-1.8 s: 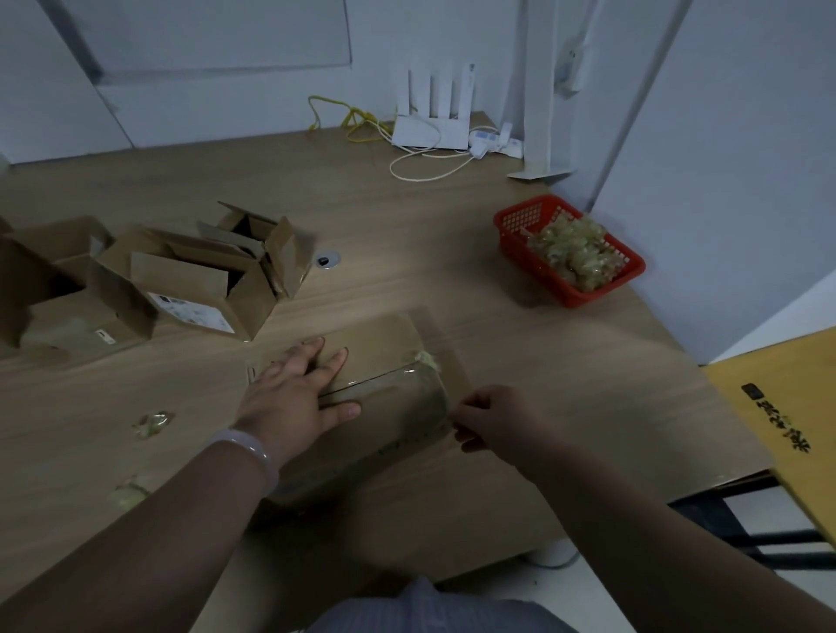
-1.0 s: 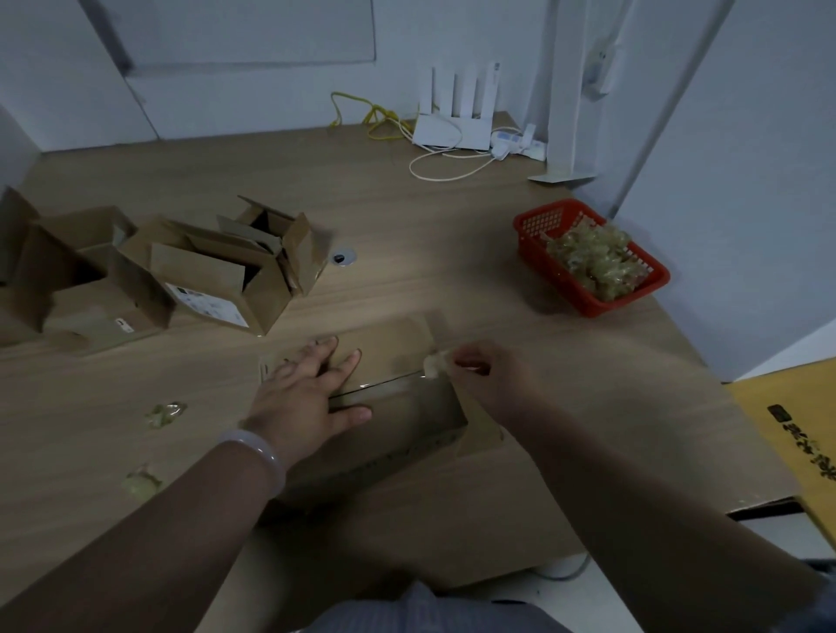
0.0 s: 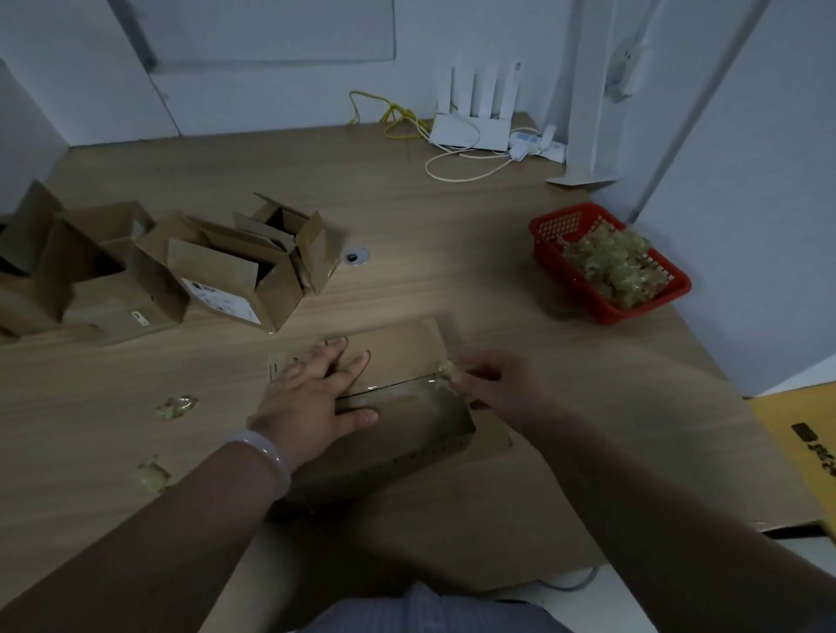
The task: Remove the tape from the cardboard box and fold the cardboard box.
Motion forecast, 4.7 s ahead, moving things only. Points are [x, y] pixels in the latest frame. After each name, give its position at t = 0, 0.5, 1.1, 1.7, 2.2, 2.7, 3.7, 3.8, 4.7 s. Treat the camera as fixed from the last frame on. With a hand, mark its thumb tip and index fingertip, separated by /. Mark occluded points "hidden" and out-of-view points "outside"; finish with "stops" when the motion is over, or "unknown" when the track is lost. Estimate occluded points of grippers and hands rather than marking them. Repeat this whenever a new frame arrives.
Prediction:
cardboard box with blue print: [379, 407] [379, 406] [379, 408] [379, 409] [379, 410] [369, 408] [359, 402] [354, 403] [335, 403]
crumpled clear packing tape: [449, 373] [446, 371] [450, 368] [445, 372] [417, 350] [424, 363] [419, 368] stops
left hand: [375, 409]/[364, 344] [375, 409]/[365, 344] [377, 407]/[366, 343] [377, 409]/[367, 344] [378, 408]/[367, 343] [378, 407]/[365, 341] [264, 419]/[258, 416] [252, 417]/[259, 413] [274, 439]/[264, 365]
right hand: [449, 377]/[449, 359] [449, 367]/[462, 382] [459, 355]/[452, 369] [442, 370]/[452, 386] [419, 356]/[424, 362] [422, 403]/[412, 382] [286, 426]/[285, 388] [268, 426]/[275, 381] [311, 363]/[311, 370]

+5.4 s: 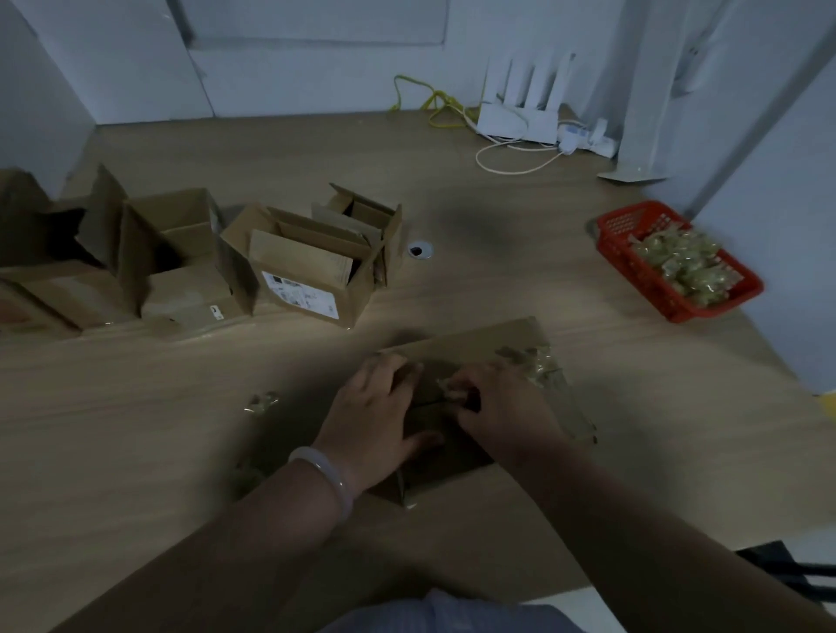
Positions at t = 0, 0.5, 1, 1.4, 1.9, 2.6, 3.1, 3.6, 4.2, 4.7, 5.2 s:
crumpled clear packing tape: [537, 364] [537, 366] [541, 363] [541, 358] [537, 358] [526, 364] [523, 364] [528, 372] [528, 367] [521, 373] [513, 367]
left hand: [443, 427]/[419, 354] [442, 425]/[425, 351] [457, 425]/[438, 350] [455, 426]/[435, 352] [457, 426]/[437, 349] [474, 420]/[443, 348] [472, 420]/[445, 349] [474, 420]/[447, 348] [471, 419]/[445, 349] [466, 424]/[435, 362] [468, 420]/[439, 351]
right hand: [449, 401]/[446, 380] [466, 408]/[458, 394] [461, 389]/[469, 377] [484, 379]/[492, 375] [487, 392]/[478, 388] [534, 374]/[543, 372] [512, 387]/[516, 364] [520, 390]/[526, 386] [539, 380]/[535, 376] [530, 369]/[538, 352] [526, 383]/[511, 375]

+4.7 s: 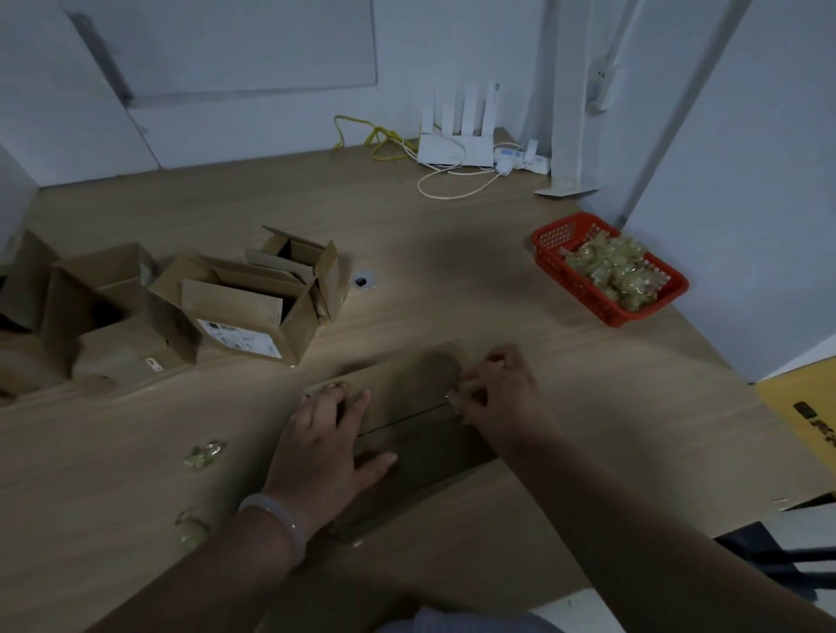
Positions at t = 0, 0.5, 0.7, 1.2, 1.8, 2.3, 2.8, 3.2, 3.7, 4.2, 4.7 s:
cardboard box with blue print: [396, 436] [399, 437] [400, 436] [408, 433] [409, 429] [414, 428] stops
crumpled clear packing tape: [455, 394] [446, 391] [455, 399] [473, 375] [480, 381] [499, 381] [498, 385] [491, 383] [490, 387] [495, 394] [541, 365]
right hand: [452, 392]/[461, 373] [446, 406]/[436, 399] [445, 410]/[450, 377] [475, 381]/[481, 383] [469, 395]/[472, 369] [491, 378]/[502, 378] [495, 371]/[484, 378] [485, 390]/[483, 383] [486, 389]/[491, 391] [489, 401]/[484, 397] [529, 361]/[535, 365]

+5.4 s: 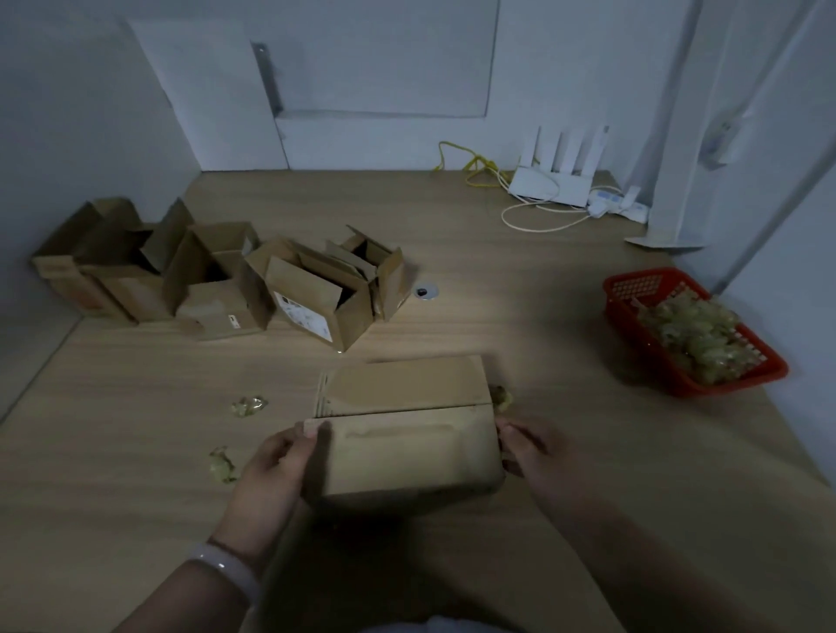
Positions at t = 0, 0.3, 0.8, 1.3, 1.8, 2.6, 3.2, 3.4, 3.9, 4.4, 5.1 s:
cardboard box with blue print: [405, 431] [397, 443] [394, 446] [385, 393] [440, 418] [414, 500] [401, 479] [403, 476] [405, 478] [405, 477] [413, 511]
left hand: [314, 425]/[330, 433] [313, 449]/[326, 451] [379, 464]/[335, 375] [311, 400]/[310, 336] [299, 510]/[338, 450] [372, 533]/[365, 466] [391, 481]/[365, 416] [393, 481]/[369, 412] [367, 508]/[347, 447] [345, 493]/[341, 450] [320, 538]/[274, 517]
right hand: [503, 426]/[483, 428] [475, 436]/[468, 451] [403, 444]/[460, 362] [465, 391]/[475, 353] [565, 363]/[525, 393] [514, 541]/[532, 518] [422, 474]/[434, 415] [421, 474]/[437, 421] [452, 491]/[473, 441] [462, 485]/[477, 438] [513, 534]/[534, 534]

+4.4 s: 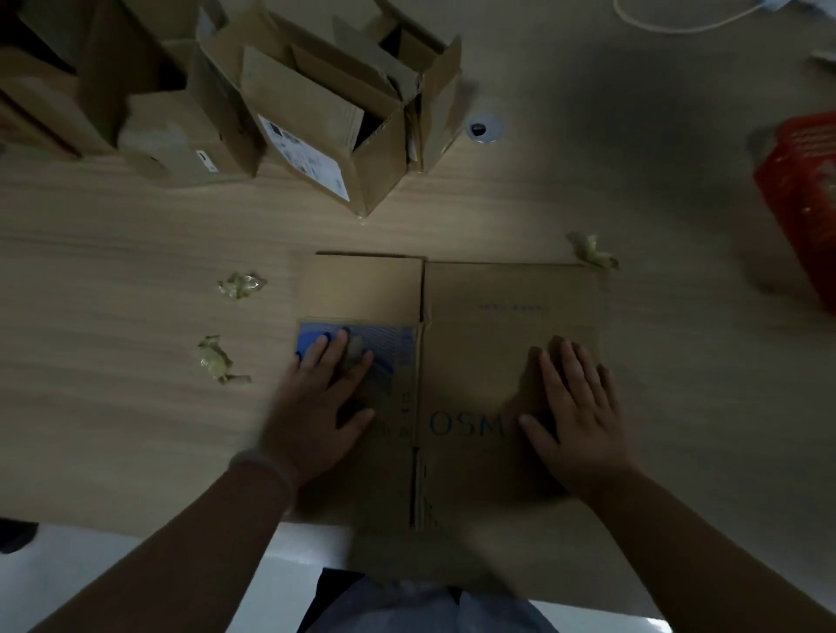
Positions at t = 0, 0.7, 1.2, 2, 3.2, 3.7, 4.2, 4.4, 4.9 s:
cardboard box with blue print: [448, 394] [454, 430] [503, 520] outside hidden hidden outside outside outside
left hand: [372, 408]/[366, 352] [343, 455]/[287, 421] [358, 498]/[333, 442] outside unknown
right hand: [521, 412]/[545, 352] [574, 465]/[596, 463] outside unknown

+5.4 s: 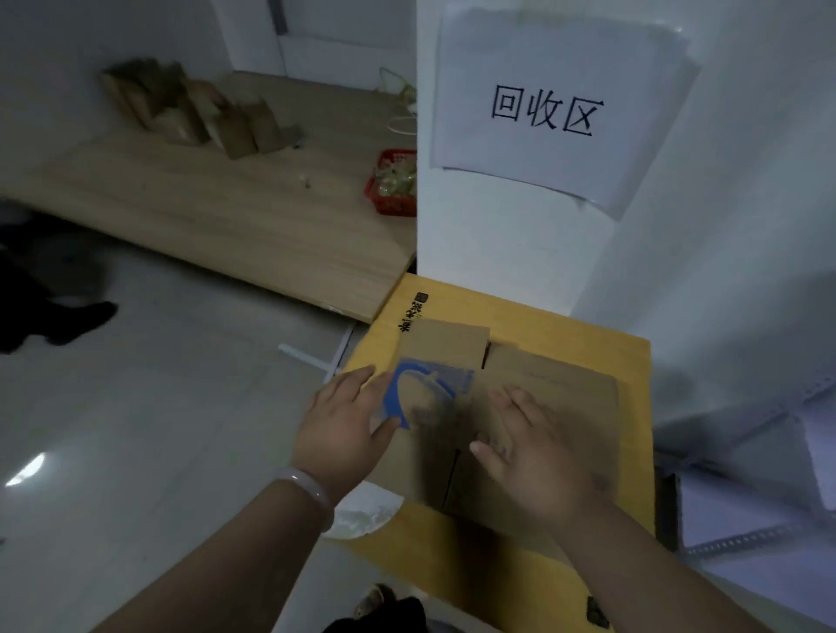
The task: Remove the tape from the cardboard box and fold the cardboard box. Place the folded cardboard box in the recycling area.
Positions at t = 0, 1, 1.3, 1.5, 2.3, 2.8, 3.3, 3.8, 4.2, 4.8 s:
small narrow cardboard box: [265, 127] [265, 127] [265, 127] [265, 127] [265, 127] [265, 127] [258, 128] [273, 147] [243, 179] [232, 207]
left hand: [398, 414]/[388, 369] outside outside outside [141, 117]/[144, 97] [192, 100]/[198, 84] [203, 115]/[213, 104] [193, 114]/[201, 102] [185, 144]/[186, 118] [178, 154]/[183, 146]
right hand: [473, 437]/[490, 381] outside outside outside [153, 117]/[178, 101] [224, 110]/[228, 94] [242, 109]/[242, 105] [245, 125]/[246, 125] [243, 143]/[234, 136] [227, 166]/[244, 173]

